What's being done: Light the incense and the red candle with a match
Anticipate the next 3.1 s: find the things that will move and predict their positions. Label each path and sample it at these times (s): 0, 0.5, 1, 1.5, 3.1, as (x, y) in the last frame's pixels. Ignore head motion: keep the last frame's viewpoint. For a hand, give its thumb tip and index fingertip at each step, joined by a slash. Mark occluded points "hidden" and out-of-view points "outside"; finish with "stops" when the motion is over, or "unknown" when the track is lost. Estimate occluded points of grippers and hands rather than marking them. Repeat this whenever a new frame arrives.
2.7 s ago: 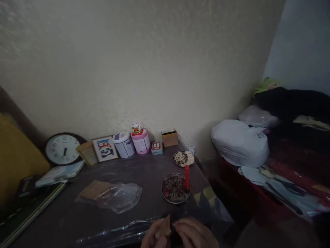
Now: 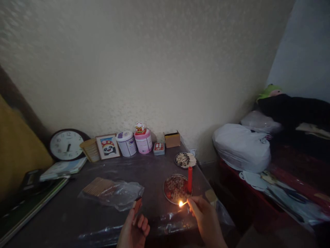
wooden match: (185, 203) (177, 194) (175, 191) (172, 190) (171, 191)
right hand: (190, 199)/(189, 210) (183, 194)/(181, 194) (181, 192)/(178, 191) (177, 191)/(175, 191) (177, 190)/(174, 193)

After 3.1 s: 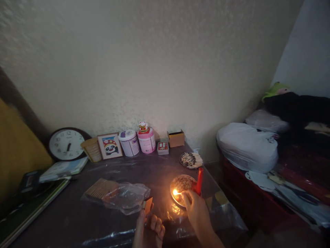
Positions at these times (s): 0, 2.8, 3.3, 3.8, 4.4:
brown matchbox: (148, 206) hidden hidden (136, 209) (138, 208)
wooden match: (179, 194) (207, 171) (206, 171) (195, 198) (201, 214)
right hand: (185, 193)/(182, 195) (215, 175)/(212, 178) (213, 175)/(210, 179) (203, 195)/(205, 207) (209, 206)/(215, 217)

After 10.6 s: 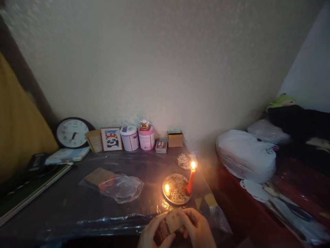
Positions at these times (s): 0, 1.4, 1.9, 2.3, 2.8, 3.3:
brown matchbox: (174, 222) (173, 221) (173, 222) (173, 226) (173, 232) (174, 226)
left hand: (169, 233)/(168, 215) (171, 237)/(171, 213) (176, 238)/(173, 220) unknown
right hand: (179, 210)/(178, 220) (178, 212)/(176, 208) (172, 226)/(169, 229) (172, 232)/(167, 236) (177, 219)/(176, 223) (187, 207)/(187, 213)

